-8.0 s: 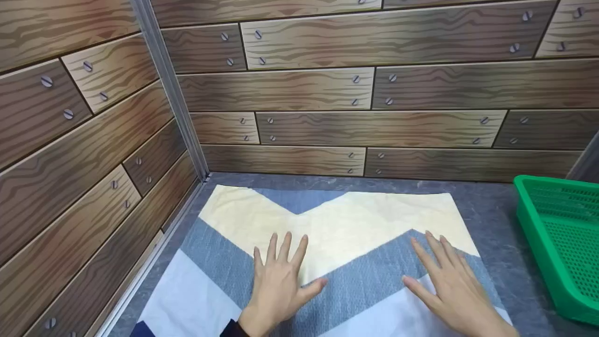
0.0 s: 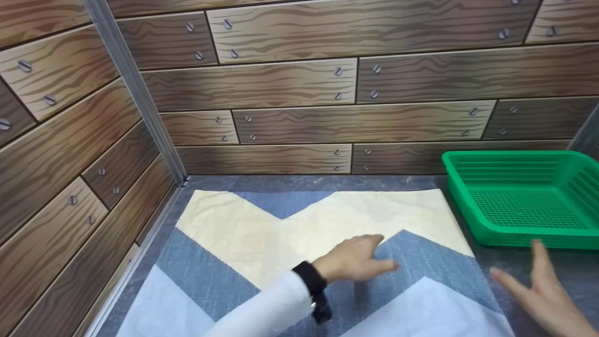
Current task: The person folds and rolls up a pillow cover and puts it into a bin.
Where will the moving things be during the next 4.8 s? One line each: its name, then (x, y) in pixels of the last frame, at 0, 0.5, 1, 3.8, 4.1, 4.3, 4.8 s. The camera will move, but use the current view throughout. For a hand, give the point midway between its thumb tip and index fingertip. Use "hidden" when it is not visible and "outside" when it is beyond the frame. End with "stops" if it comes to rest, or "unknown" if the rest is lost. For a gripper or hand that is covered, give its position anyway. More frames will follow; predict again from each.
zigzag patterned pillow cover: (314, 271) (314, 271) (314, 271) (326, 291) (326, 286) (329, 275) (334, 260)
left hand: (396, 249) (324, 302) outside (115, 322) (121, 289) (135, 258) (173, 207)
right hand: (515, 254) (446, 315) outside unknown

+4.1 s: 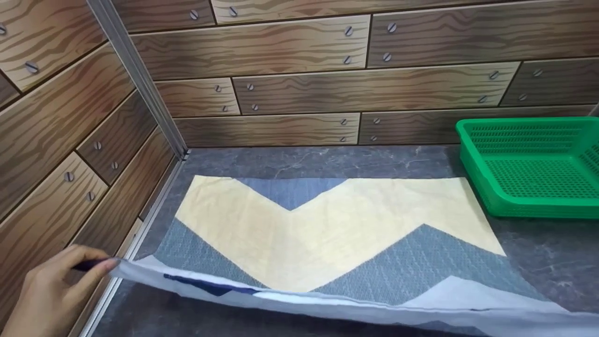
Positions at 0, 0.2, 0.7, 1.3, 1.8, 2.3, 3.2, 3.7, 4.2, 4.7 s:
zigzag patterned pillow cover: (337, 257) (339, 247) (343, 232) (340, 215) (338, 217) (334, 218) (334, 232) (334, 247) stops
left hand: (129, 263) (141, 233) (176, 180) (214, 166) (224, 185) (188, 236) (162, 258) (206, 227) (243, 211) (247, 213)

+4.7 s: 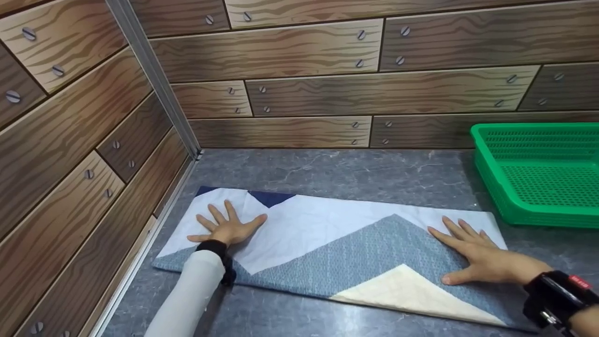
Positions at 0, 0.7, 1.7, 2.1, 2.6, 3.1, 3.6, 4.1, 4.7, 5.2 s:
zigzag patterned pillow cover: (339, 248) (339, 251) (354, 253) (357, 251) (360, 249) (365, 248) (371, 247) (363, 247) (364, 250) (366, 267)
left hand: (257, 213) (270, 204) unknown
right hand: (436, 255) (432, 260) (418, 290) (407, 307) (405, 303) unknown

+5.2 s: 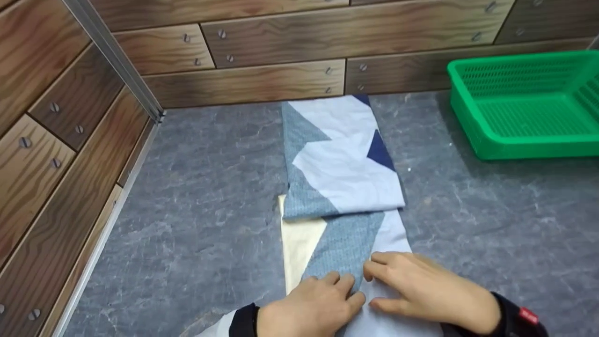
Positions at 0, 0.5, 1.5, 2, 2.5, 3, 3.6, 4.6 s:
left hand: (359, 309) (362, 316) (341, 320) (318, 327) (305, 321) outside outside outside
right hand: (375, 293) (375, 332) (404, 316) (430, 314) (420, 310) (420, 322) (403, 332) (403, 321)

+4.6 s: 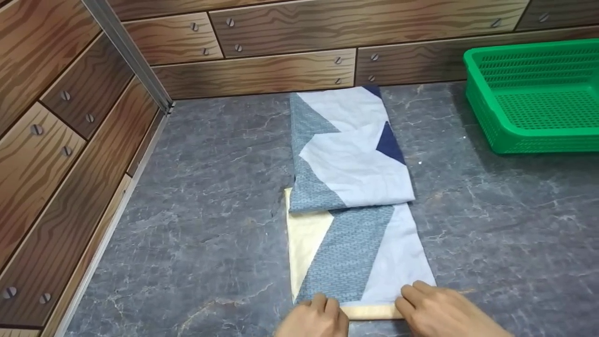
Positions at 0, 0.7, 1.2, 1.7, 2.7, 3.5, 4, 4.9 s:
left hand: (350, 334) (328, 301) (327, 291) (346, 312) (337, 289) (321, 288) (327, 291) (326, 289)
right hand: (411, 319) (408, 308) (414, 299) (412, 307) (393, 301) (405, 290) (411, 299) (422, 294)

